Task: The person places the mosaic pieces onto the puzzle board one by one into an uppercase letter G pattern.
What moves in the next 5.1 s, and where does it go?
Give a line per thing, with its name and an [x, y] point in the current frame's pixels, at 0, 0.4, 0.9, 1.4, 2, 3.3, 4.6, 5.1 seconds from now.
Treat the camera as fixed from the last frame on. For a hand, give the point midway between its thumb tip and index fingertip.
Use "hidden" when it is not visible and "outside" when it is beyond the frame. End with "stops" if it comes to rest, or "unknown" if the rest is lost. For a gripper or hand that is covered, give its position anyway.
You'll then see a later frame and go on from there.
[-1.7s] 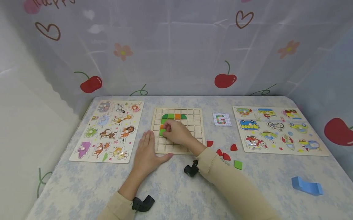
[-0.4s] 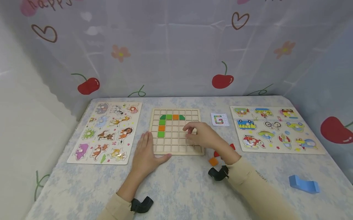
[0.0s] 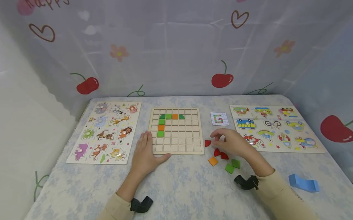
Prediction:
red quarter-circle tile: [217, 153] [217, 153] [218, 150] [217, 148] [197, 137] [160, 139] stops
right hand: [213, 141] [219, 151] [217, 150] [217, 150] [198, 139] [161, 141] [172, 143] [208, 148]

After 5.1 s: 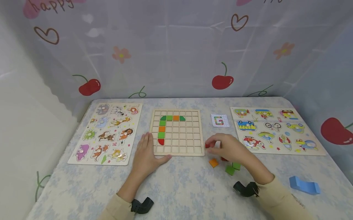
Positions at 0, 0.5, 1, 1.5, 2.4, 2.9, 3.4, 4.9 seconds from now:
green square tile: [237, 166] [236, 165] [235, 164] [233, 163] [219, 149] [183, 141] [169, 140] [168, 142]
right hand: [208, 149] [235, 164] [237, 166] [234, 165] [219, 149] [183, 140] [170, 141] [213, 163]

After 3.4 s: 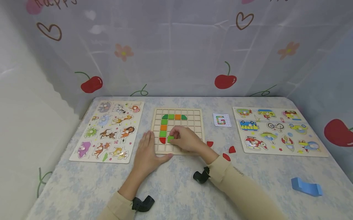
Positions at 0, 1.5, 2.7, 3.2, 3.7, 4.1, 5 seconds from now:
orange square tile: hidden [215, 162] [187, 144] [177, 140] stops
right hand: [172, 140] [215, 163] [189, 144] [178, 141] [178, 143] [188, 144] [211, 145]

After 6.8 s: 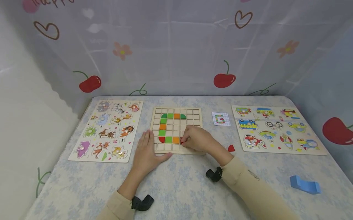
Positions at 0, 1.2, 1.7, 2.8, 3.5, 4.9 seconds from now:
green square tile: hidden [231, 169] [227, 167] [191, 135] [183, 133] [183, 134]
right hand: [183, 145] [232, 169] [228, 168] [191, 135] [183, 133] [227, 144]

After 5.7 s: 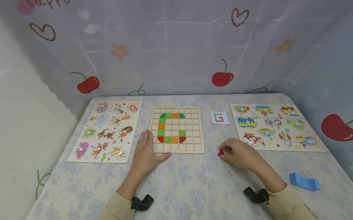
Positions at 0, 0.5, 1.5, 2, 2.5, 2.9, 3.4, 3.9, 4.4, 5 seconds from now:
red quarter-circle tile: [221, 153] [215, 148] [182, 126] stops
red quarter-circle tile: [230, 147] [230, 147] [230, 147] [230, 147] [230, 147] [230, 147] [229, 147] [223, 147] [209, 141] hidden
right hand: [222, 155] [215, 149] [182, 126] [183, 128] [197, 129] [217, 136] [229, 147] [224, 148] [211, 142] unknown

